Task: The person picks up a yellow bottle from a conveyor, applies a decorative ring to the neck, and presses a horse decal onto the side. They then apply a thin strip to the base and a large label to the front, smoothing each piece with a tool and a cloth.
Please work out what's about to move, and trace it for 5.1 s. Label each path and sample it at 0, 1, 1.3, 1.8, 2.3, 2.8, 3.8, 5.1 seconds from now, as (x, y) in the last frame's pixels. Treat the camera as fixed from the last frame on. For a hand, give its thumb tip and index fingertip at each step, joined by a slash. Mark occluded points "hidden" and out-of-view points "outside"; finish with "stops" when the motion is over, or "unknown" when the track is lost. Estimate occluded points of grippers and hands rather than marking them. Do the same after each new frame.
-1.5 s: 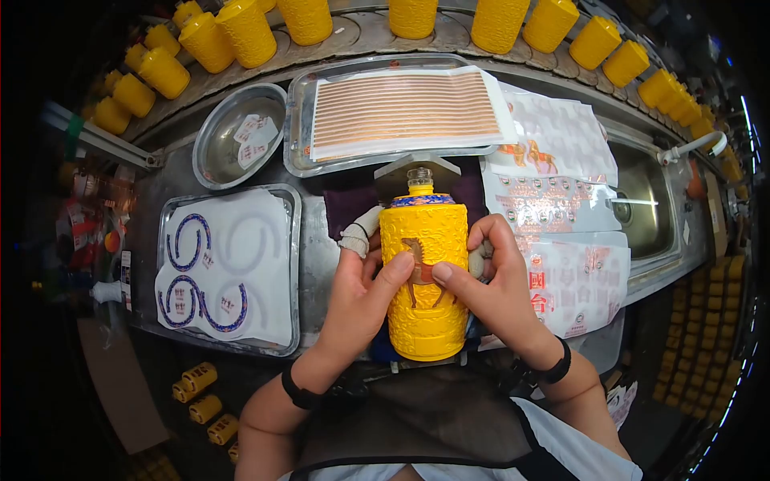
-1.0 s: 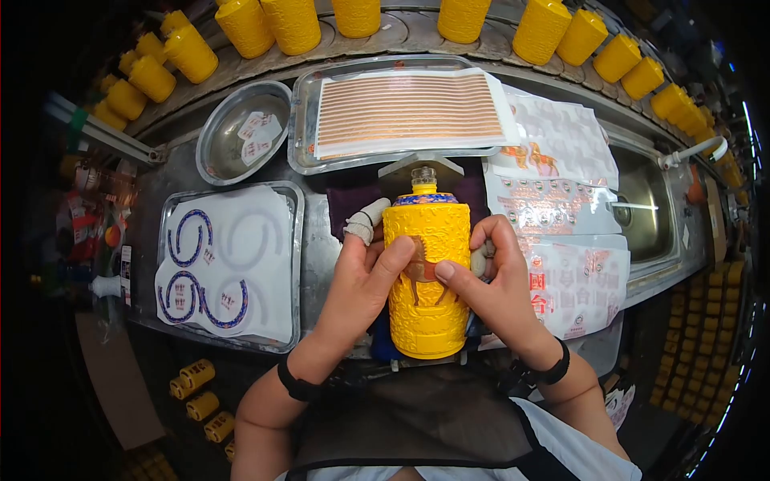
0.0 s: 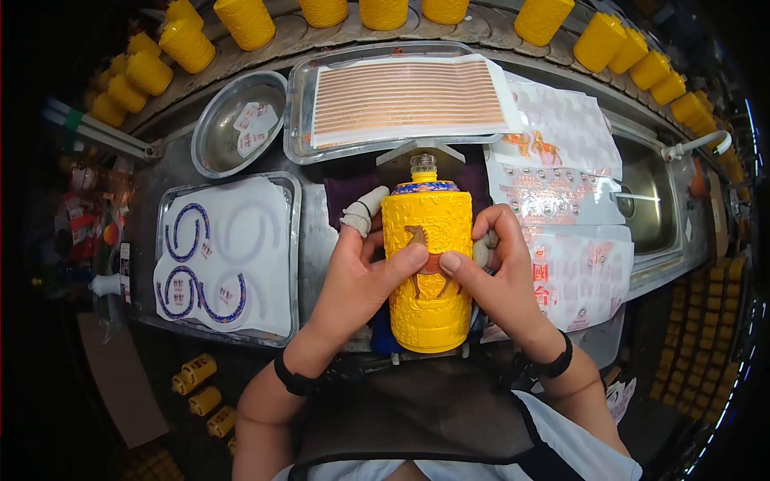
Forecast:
blue plastic scraper: hidden hidden hidden (516, 286) (454, 288) (455, 222) (452, 188) (471, 265)
left hand: (422, 249)/(387, 195) (446, 291)/(400, 210) (446, 292)/(397, 213) (439, 298)/(393, 212) (430, 303)/(386, 215) (427, 305)/(385, 214) (383, 286)/(388, 218) (391, 308)/(378, 272)
right hand: (443, 258)/(477, 236) (469, 271)/(477, 239) (458, 287)/(476, 243) (504, 231)/(499, 231) (447, 291)/(439, 266) (444, 230)/(427, 206) (438, 193)/(436, 163) (456, 264)/(474, 239)

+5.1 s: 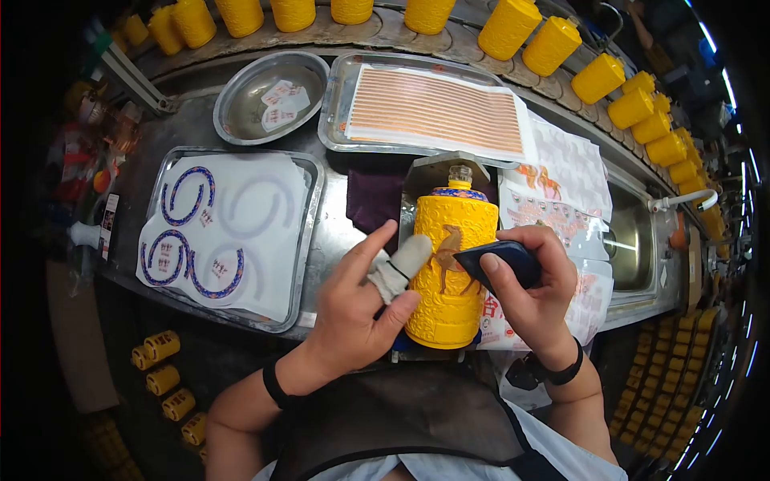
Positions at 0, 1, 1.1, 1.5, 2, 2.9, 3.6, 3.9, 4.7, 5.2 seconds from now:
blue plastic scraper: (499, 263) (520, 290) (502, 281) (515, 276) (527, 285) (478, 323) (485, 268) (510, 241) (459, 325) (521, 270)
left hand: (416, 297)/(407, 261) (434, 314)/(433, 272) (435, 319)/(431, 277) (446, 310)/(443, 263) (461, 319)/(476, 287) (431, 332)/(433, 299) (431, 355)/(415, 261) (433, 339)/(423, 264) (431, 335)/(426, 259) (425, 332)/(436, 265)
right hand: (486, 261)/(505, 240) (500, 297)/(518, 273) (495, 278)/(513, 260) (511, 264)/(523, 256) (525, 271)/(538, 264) (489, 343)/(495, 334) (472, 261)/(482, 242) (494, 233)/(505, 216) (467, 333)/(472, 327) (521, 255)/(532, 249)

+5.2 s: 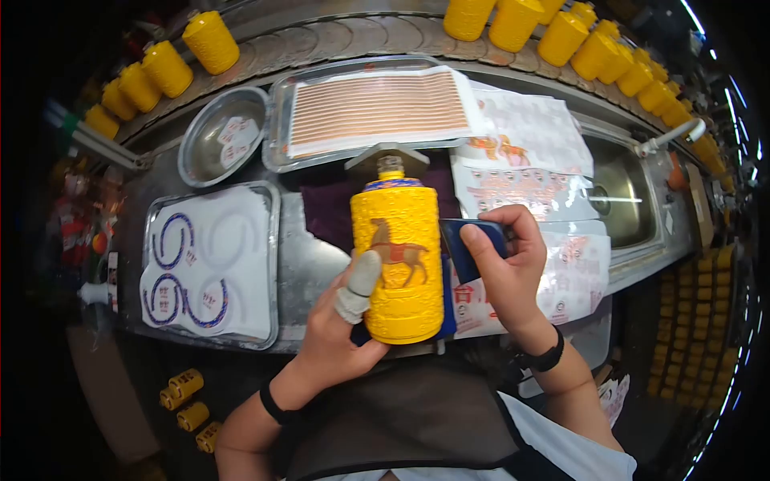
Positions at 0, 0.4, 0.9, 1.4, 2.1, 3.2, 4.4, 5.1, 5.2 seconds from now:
yellow bottle with horse decal: (398, 257) (390, 257) (388, 258) (388, 259) (400, 259) (415, 257) stops
blue plastic scraper: (472, 248) (533, 263) (584, 283) (575, 271) (573, 304) (524, 300) (520, 290) (512, 294) (517, 303)
small Chinese character decal: (190, 257) (190, 257) (190, 257) (190, 257) (190, 257) (223, 250) hidden (217, 245) (246, 257)
left hand: (388, 329)/(373, 259) (386, 331)/(381, 265) (393, 331)/(370, 256) (396, 330)/(373, 252) (383, 337)/(369, 266) (216, 283)/(208, 246) (192, 199)/(189, 189) (199, 247)/(198, 218) (229, 262)/(227, 227)
right hand: (466, 232)/(480, 222) (537, 246)/(536, 243) (584, 250)/(583, 237) (568, 243)/(574, 230) (569, 277)/(572, 272) (512, 253)/(518, 257) (510, 246)/(513, 249) (500, 252)/(503, 253) (495, 256)/(498, 256)

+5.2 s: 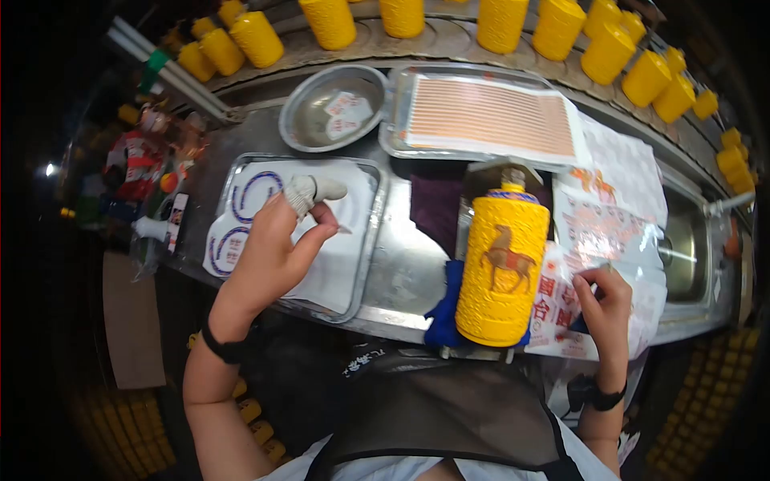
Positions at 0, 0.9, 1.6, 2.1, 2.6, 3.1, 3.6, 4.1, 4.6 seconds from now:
yellow bottle with horse decal: (503, 266) (486, 258) stops
blue plastic scraper: (581, 321) (538, 319) (542, 313) (541, 311) stops
small Chinese character decal: (342, 228) (495, 304) (492, 302) stops
left hand: (329, 231)/(335, 195) (476, 273)/(513, 229) (479, 301)/(456, 242) (474, 302)/(457, 243) (473, 307)/(455, 243) unknown
right hand: (571, 273)/(573, 274) (506, 313)/(536, 251) (505, 311)/(535, 245) (502, 311)/(534, 245) (508, 309)/(533, 246) (503, 308)/(533, 243) stops

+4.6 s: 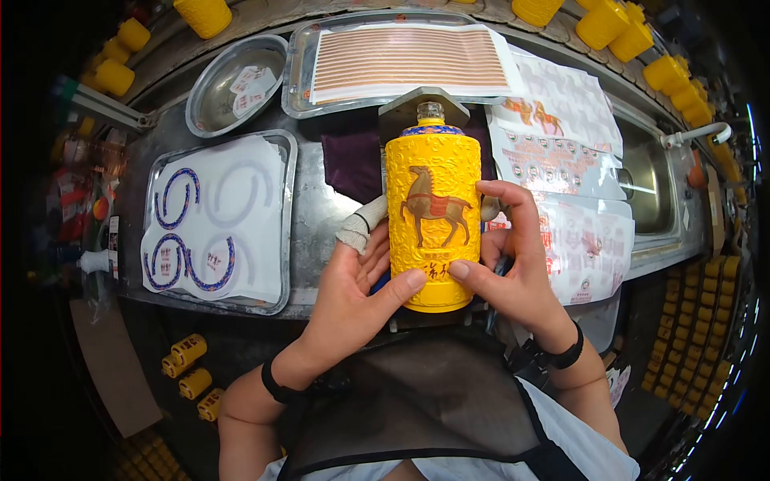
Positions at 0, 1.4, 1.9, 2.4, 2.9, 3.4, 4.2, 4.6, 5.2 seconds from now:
blue plastic scraper: (502, 265) (486, 305) (494, 309) (458, 294) (440, 304) (520, 262) (537, 219) (527, 211) (533, 206)
partly eaten peach: (101, 209) (101, 209) (101, 209) (101, 209) (101, 209) (101, 209) (99, 208) (100, 208) (90, 271)
left hand: (420, 275)/(389, 203) (434, 314)/(416, 277) (441, 321)/(415, 296) (410, 327)/(405, 279) (399, 319)/(374, 244) (258, 247)/(241, 222) (107, 204)/(90, 215) (104, 202)/(90, 214) (86, 315)/(73, 217)
right hand: (458, 266)/(481, 192) (462, 269)/(480, 257) (474, 265)/(484, 258) (470, 329)/(455, 324) (459, 329)/(445, 333) (534, 233)/(527, 222) (553, 191)/(548, 180) (542, 179)/(538, 170) (550, 165)/(544, 165)

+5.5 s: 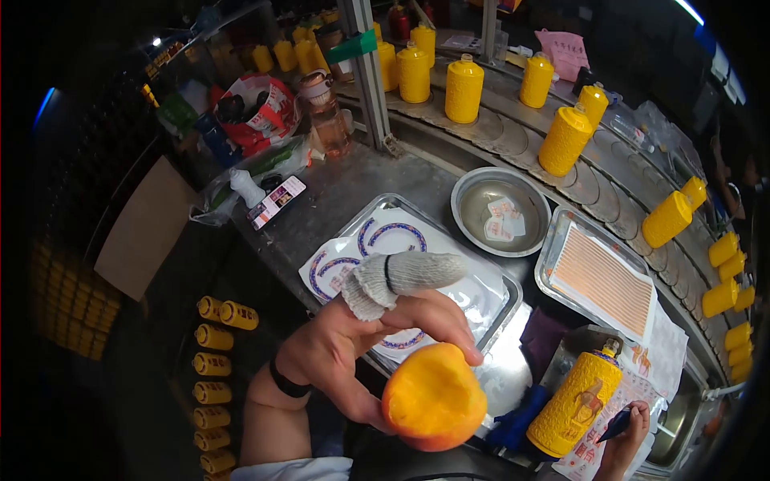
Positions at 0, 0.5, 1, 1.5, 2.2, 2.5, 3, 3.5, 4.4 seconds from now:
partly eaten peach: (434, 397) hidden hidden hidden hidden (353, 455) (333, 210) (292, 155) (294, 157)
left hand: (395, 440)/(465, 351) outside outside outside outside outside/(426, 370) (324, 218)/(315, 186) (300, 156)/(276, 155) (292, 162)/(269, 153)

